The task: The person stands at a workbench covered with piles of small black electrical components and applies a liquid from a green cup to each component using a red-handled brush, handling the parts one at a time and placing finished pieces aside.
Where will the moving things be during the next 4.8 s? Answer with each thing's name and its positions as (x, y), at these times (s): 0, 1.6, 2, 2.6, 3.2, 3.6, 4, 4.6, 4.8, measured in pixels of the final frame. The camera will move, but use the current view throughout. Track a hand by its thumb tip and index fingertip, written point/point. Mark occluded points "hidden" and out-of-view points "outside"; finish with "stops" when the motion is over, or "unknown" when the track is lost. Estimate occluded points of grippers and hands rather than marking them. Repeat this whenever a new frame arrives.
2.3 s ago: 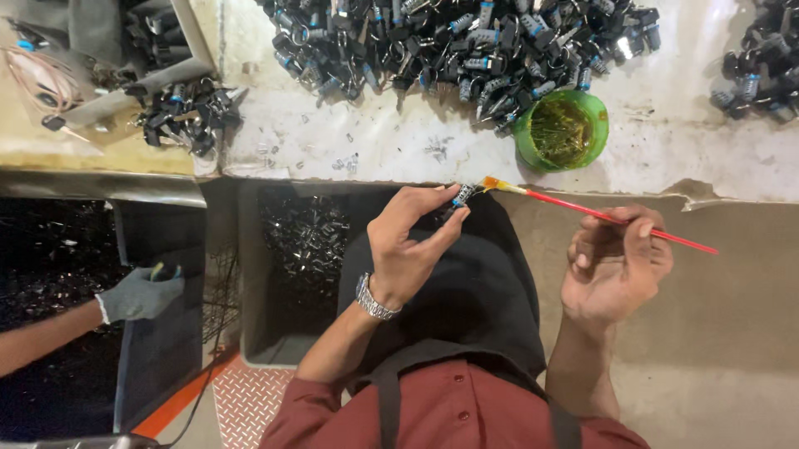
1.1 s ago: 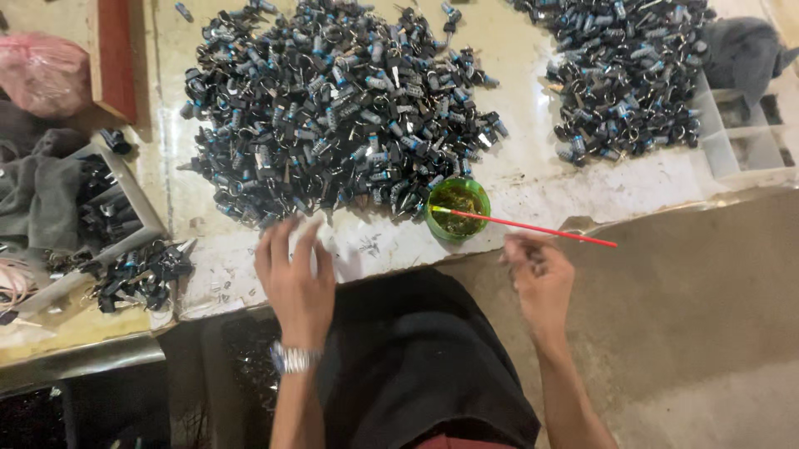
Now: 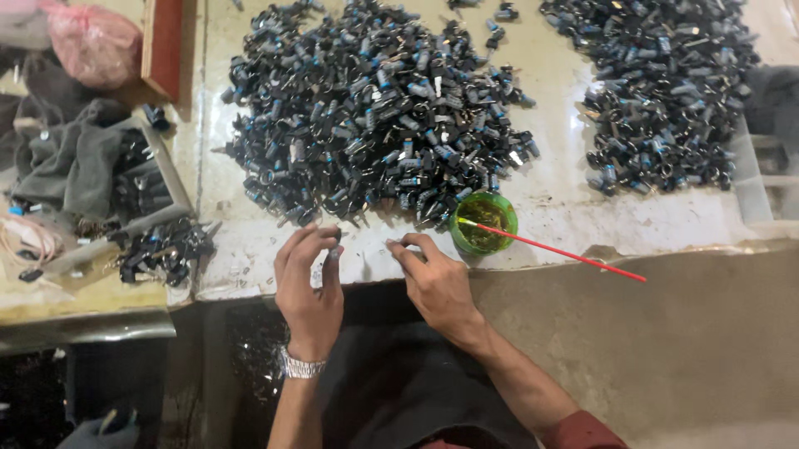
red-handled brush: (552, 249) hidden hidden (450, 292) (485, 255) (437, 275) stops
small black and blue component: (333, 239) (395, 295) (370, 296) (375, 298) (299, 326) hidden hidden hidden hidden
small black and blue component: hidden hidden hidden hidden hidden hidden (286, 210) (315, 220) (318, 222)
left hand: (332, 249)/(331, 239) (403, 313)/(387, 284) (378, 309)/(361, 289) (383, 307)/(366, 289) (313, 313)/(298, 297) (292, 222)/(294, 195) (294, 224)/(285, 215) (294, 252)/(302, 234) (296, 248)/(301, 229)
right hand: (404, 264)/(390, 245) (507, 282)/(508, 285) (583, 267)/(566, 268) (512, 280)/(495, 285) (528, 246)/(519, 249) (425, 291)/(430, 274) (361, 267)/(354, 243) (329, 226)/(328, 202) (340, 215)/(338, 206)

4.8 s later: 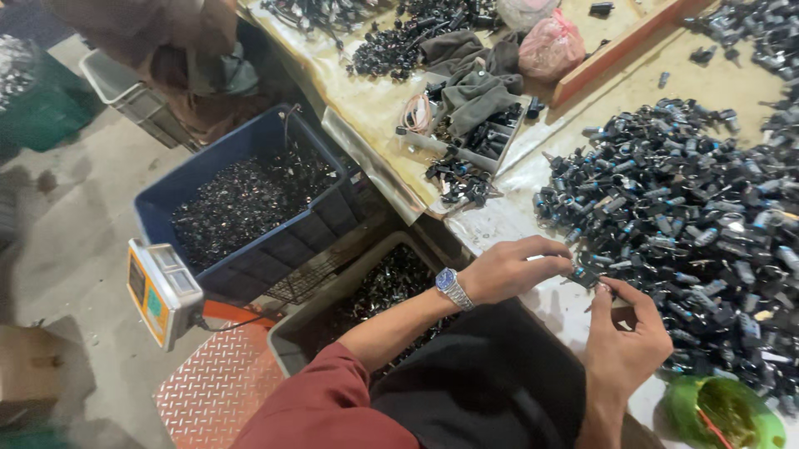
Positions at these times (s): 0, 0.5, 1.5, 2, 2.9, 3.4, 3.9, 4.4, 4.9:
red-handled brush: (717, 432) (717, 432) (717, 432) (717, 432) (717, 432) (717, 432) (717, 432) outside outside
small black and blue component: (583, 274) (601, 300) (558, 349) (539, 315) (561, 356) (571, 362) (559, 353) (561, 359) (566, 364)
left hand: (547, 272)/(571, 266) (542, 254)/(574, 227) (546, 352)/(557, 344) (531, 321)/(542, 312) (551, 370)/(560, 347) (552, 379)/(569, 355) (557, 368)/(568, 341) (564, 375)/(565, 350) (563, 375)/(569, 349)
right hand: (604, 287)/(609, 281) (621, 311)/(625, 298) (554, 381)/(564, 366) (559, 368)/(590, 346) (578, 368)/(585, 362) (581, 372)/(584, 364) (686, 428)/(685, 427) outside outside

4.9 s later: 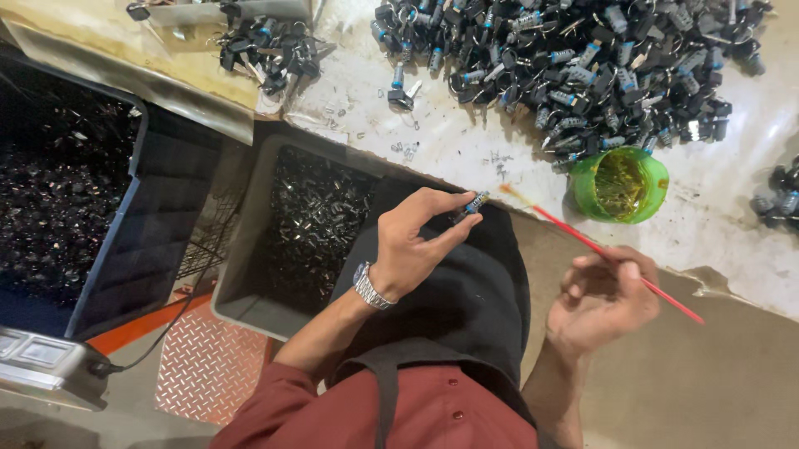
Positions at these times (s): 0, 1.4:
red-handled brush: (602, 253) (675, 248)
left hand: (471, 218)/(466, 191) (388, 97)/(381, 84)
right hand: (641, 272)/(616, 260) (484, 213)/(506, 181)

